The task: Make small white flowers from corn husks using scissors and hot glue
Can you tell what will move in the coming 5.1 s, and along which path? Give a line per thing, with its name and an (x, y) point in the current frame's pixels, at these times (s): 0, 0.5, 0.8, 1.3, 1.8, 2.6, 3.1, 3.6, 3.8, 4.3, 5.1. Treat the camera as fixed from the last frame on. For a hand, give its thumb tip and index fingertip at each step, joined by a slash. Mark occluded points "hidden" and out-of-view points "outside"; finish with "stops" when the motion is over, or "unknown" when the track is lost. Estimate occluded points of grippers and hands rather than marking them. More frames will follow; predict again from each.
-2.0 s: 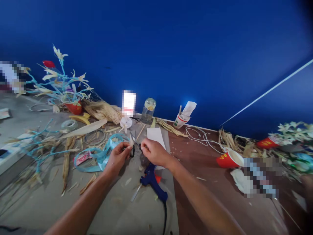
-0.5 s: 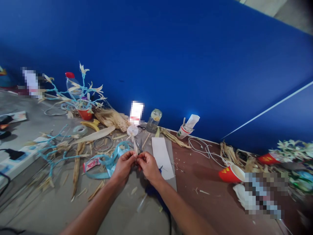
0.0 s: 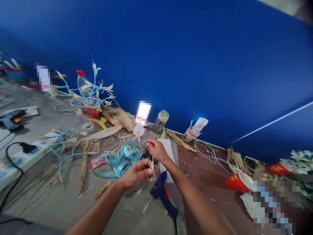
pale corn husk petal: (153, 164) (150, 200) (147, 185) (150, 180) (144, 159) (151, 182) (152, 186) stops
narrow tan corn husk piece: hidden hidden hidden (136, 142) (139, 146) (121, 138) stops
left hand: (153, 170)/(152, 173) (143, 199)/(146, 203) (142, 188)/(145, 191) (149, 184)/(148, 187) (145, 169)/(144, 171) (147, 190)/(147, 189) (147, 192)/(148, 191) stops
right hand: (147, 143)/(144, 143) (121, 137)/(119, 138) (121, 135)/(120, 136) (135, 135)/(134, 136) (135, 136)/(139, 138) (121, 150)/(121, 151) (120, 144)/(119, 145) (121, 141)/(121, 142) (122, 138)/(123, 139) (112, 147)/(110, 146) (118, 138)/(117, 139)

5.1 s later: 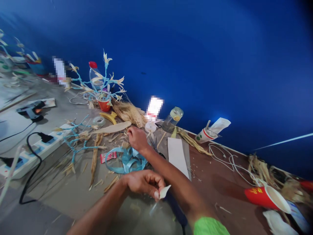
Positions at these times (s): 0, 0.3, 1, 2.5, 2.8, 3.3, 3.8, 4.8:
pale corn husk petal: (164, 191) (164, 190) (152, 150) (159, 154) (162, 157) (160, 154) (162, 156) (163, 157)
thin corn husk strip: hidden (133, 128) (157, 145) (163, 157) (163, 160) (161, 162) stops
left hand: (159, 198)/(159, 197) (159, 197)/(159, 195) (154, 159)/(152, 160) (161, 162)/(160, 160) (162, 164)/(159, 163) (162, 161)/(157, 160) (163, 163)/(159, 162) (161, 163)/(159, 161)
right hand: (128, 134)/(126, 135) (132, 131)/(131, 127) (158, 146)/(155, 145) (166, 167)/(163, 157) (166, 167)/(163, 157) (167, 169)/(160, 163) (165, 165)/(163, 169) (165, 158)/(165, 174)

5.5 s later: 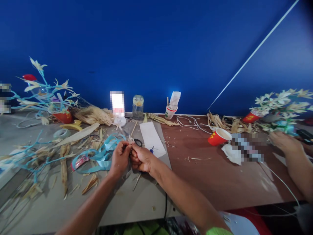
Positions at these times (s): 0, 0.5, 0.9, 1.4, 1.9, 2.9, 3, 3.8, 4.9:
thin corn husk strip: (131, 145) (131, 143) (132, 145) (133, 143) (134, 139) (134, 142) (134, 142) hidden hidden
right hand: (133, 140)/(136, 154) (132, 146)/(131, 145) (136, 143)/(135, 146) (134, 142)/(134, 144) (137, 137)/(136, 140) (136, 143)/(135, 146) stops

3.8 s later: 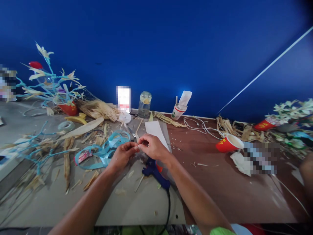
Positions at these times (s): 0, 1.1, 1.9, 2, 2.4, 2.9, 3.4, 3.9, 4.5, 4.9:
thin corn husk strip: hidden hidden hidden hidden hidden hidden hidden hidden (150, 136) (142, 142)
right hand: (140, 146)/(139, 147) (139, 144)/(139, 146) (139, 145)/(138, 145) (140, 144)/(139, 145) (140, 143)/(139, 145) (140, 143)/(139, 145) (139, 143)/(138, 145) (138, 144)/(137, 145) (145, 136)/(142, 138) (140, 142)/(137, 145)

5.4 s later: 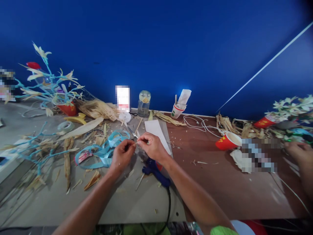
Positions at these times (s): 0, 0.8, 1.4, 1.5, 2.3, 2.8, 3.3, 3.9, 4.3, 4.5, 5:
pale corn husk petal: (135, 144) (136, 143) (137, 143) (137, 143) (137, 138) (136, 137) (135, 137) (134, 134) (139, 136) (140, 136) (138, 138)
left hand: (137, 146)/(135, 147) (136, 142)/(137, 148) (139, 145)/(137, 147) (138, 145)/(138, 147) (135, 141)/(135, 146) (134, 141)/(134, 145) (134, 140)/(133, 145) (133, 140)/(132, 143) (137, 142)/(136, 145) stops
right hand: (139, 142)/(138, 144) (139, 142)/(138, 146) (140, 142)/(140, 146) (140, 142)/(141, 147) (141, 136)/(137, 136) (140, 137)/(135, 136) (139, 138)/(135, 137) (141, 136)/(140, 131) (137, 140)/(138, 143) (138, 140)/(139, 144) (138, 143)/(140, 147)

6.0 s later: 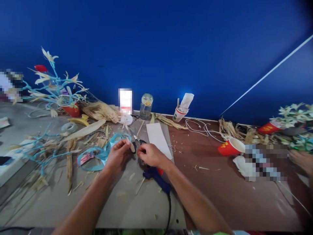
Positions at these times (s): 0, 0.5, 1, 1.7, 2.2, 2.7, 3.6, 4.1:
right hand: (140, 154)/(138, 156) (139, 152)/(138, 155) (136, 155)/(138, 156) (147, 140)/(146, 140) (146, 139)/(144, 139) (139, 143)/(134, 146) (137, 137)/(137, 140) (129, 129)/(126, 129)

